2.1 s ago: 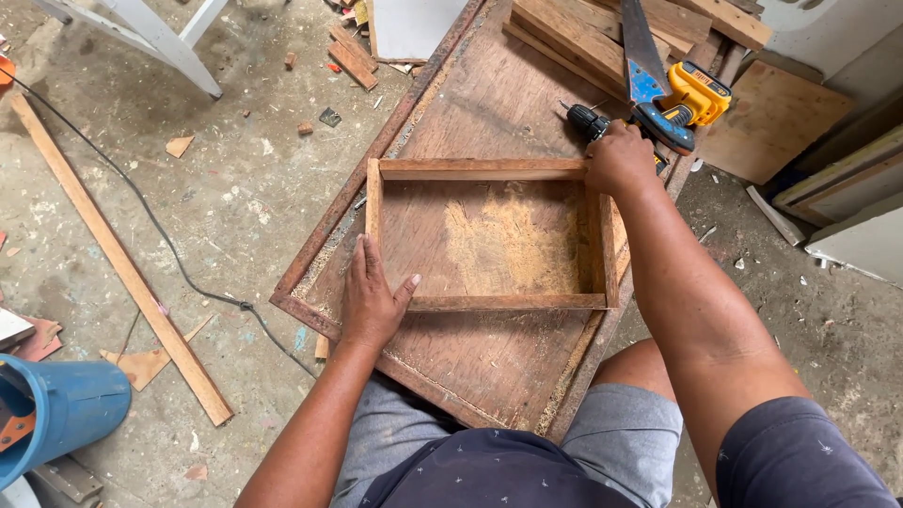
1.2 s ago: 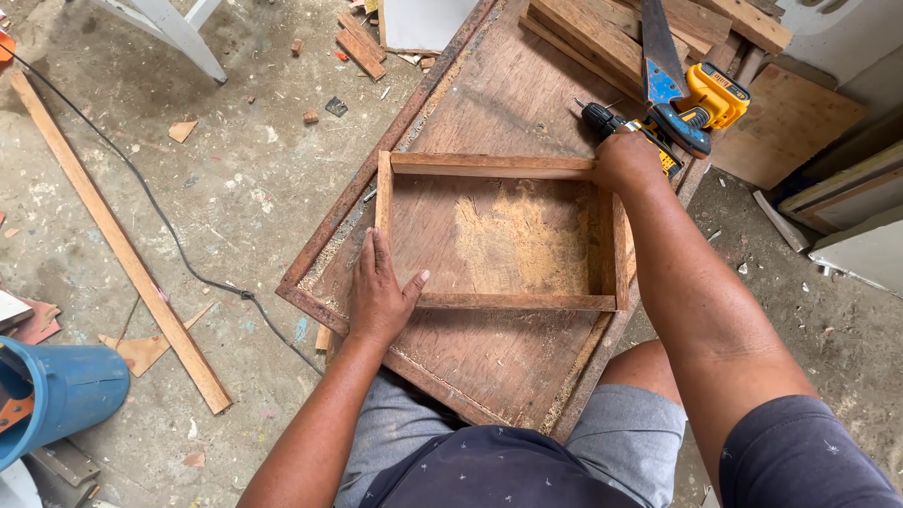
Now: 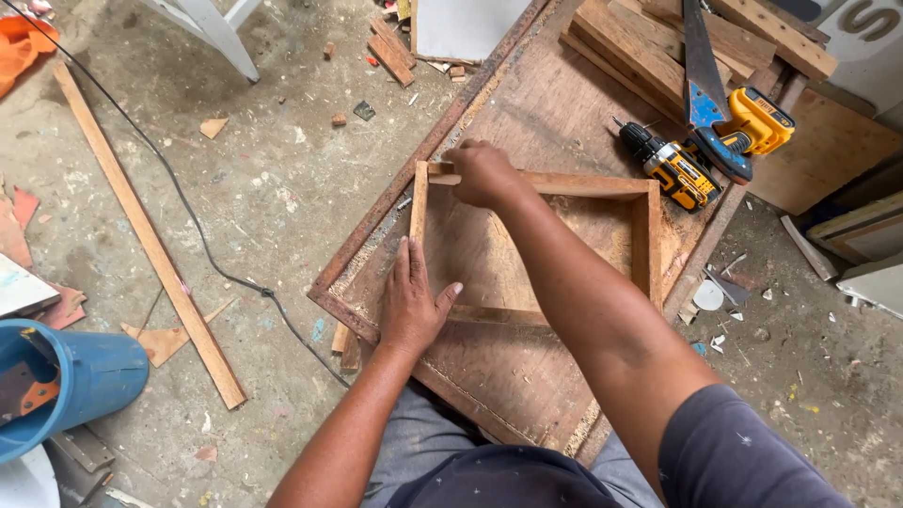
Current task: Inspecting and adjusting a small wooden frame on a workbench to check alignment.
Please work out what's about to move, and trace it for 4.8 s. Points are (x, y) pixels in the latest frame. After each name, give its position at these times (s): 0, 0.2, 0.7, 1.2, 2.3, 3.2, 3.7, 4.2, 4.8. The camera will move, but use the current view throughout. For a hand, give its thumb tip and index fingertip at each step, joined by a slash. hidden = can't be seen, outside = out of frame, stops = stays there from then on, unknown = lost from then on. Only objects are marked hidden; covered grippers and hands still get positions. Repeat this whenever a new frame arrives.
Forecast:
left hand: (461, 288)/(414, 241) (460, 286)/(414, 239) (459, 284)/(414, 237) (459, 286)/(415, 238) (420, 262)/(408, 247) (420, 336)/(429, 302) (416, 324)/(426, 310) (419, 318)/(425, 311) (421, 316)/(424, 309)
right hand: (455, 191)/(443, 164) (440, 188)/(431, 166) (437, 183)/(432, 172) (442, 183)/(439, 142) (708, 281)/(674, 271) (695, 295)/(676, 281) stops

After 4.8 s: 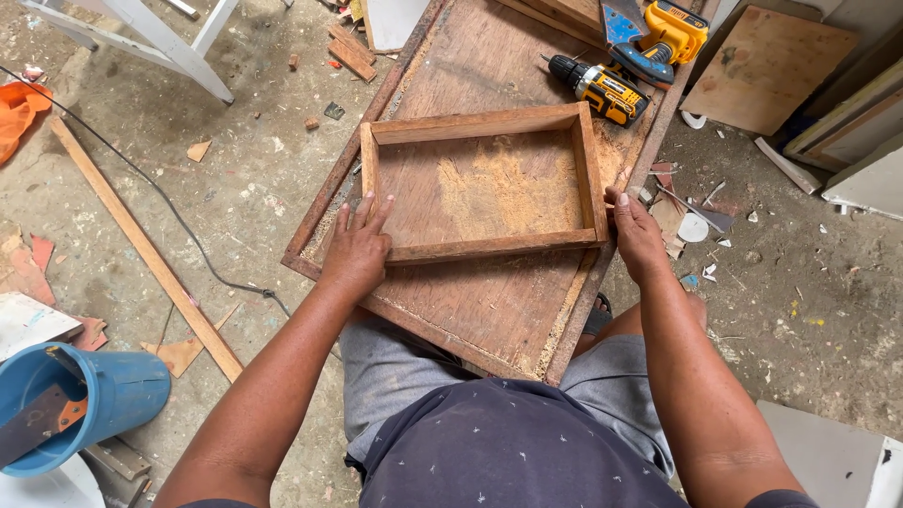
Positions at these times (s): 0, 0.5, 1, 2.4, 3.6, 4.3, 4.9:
left hand: (379, 256)/(383, 252) (360, 223)/(327, 189) (379, 223)/(362, 210) (381, 214)/(369, 204) stops

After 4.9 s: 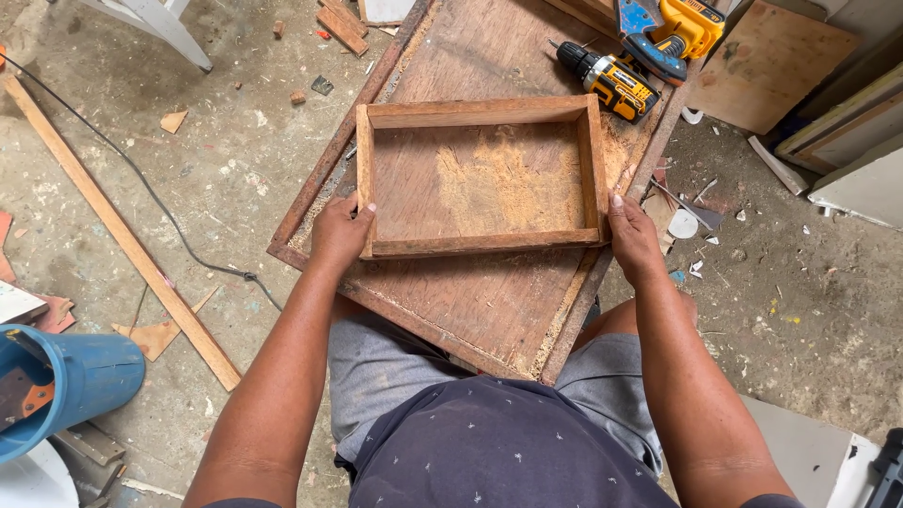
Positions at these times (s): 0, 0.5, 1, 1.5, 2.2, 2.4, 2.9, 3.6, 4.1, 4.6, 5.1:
left hand: (374, 210)/(361, 196) (373, 209)/(361, 195) (375, 209)/(361, 196) (375, 210)/(361, 195) (375, 208)/(360, 195) (376, 209)/(360, 196) (376, 208)/(360, 196) (367, 205)/(355, 193) (337, 236)/(318, 217) stops
right hand: (615, 196)/(602, 195) (616, 196)/(603, 194) (616, 196)/(603, 195) (616, 197)/(604, 193) (615, 196)/(603, 193) (616, 197)/(605, 193) (616, 196)/(604, 193) (625, 192)/(609, 192) (560, 289)/(614, 265) stops

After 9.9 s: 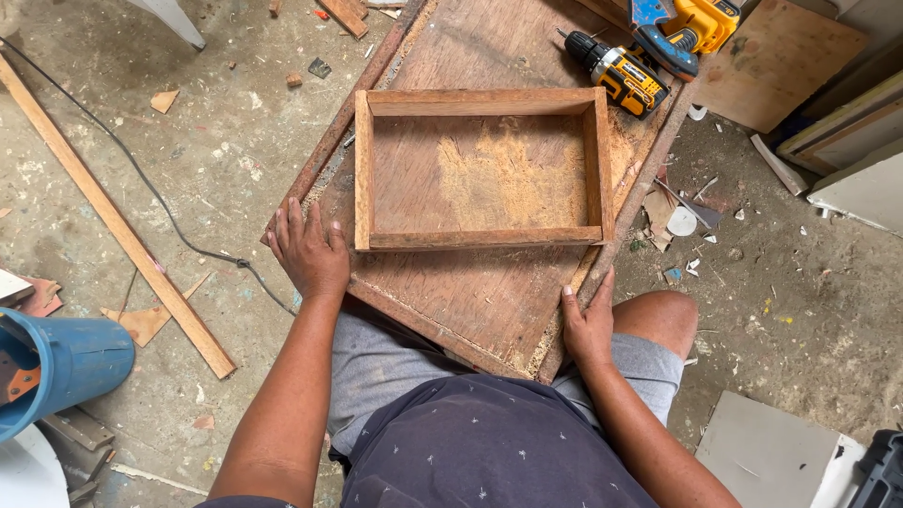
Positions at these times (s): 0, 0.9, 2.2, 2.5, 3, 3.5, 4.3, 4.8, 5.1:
left hand: (336, 228)/(314, 207) (335, 228)/(315, 206) (415, 280)/(337, 240) (417, 280)/(342, 243) stops
right hand: (568, 287)/(614, 265) (585, 284)/(641, 257) (525, 304)/(521, 292) (519, 301)/(516, 290) stops

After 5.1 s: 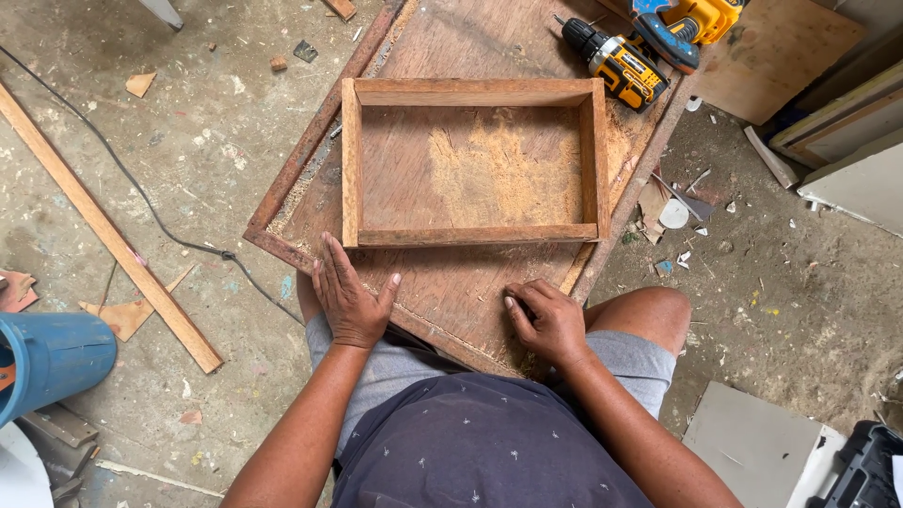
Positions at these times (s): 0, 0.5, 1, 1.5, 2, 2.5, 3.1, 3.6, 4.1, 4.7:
left hand: (401, 274)/(334, 239) (401, 275)/(335, 239) (361, 259)/(314, 234) (354, 232)/(345, 230) (356, 230)/(348, 229) stops
right hand: (509, 302)/(507, 291) (509, 302)/(507, 291) (604, 272)/(600, 264) (599, 227)/(612, 219) stops

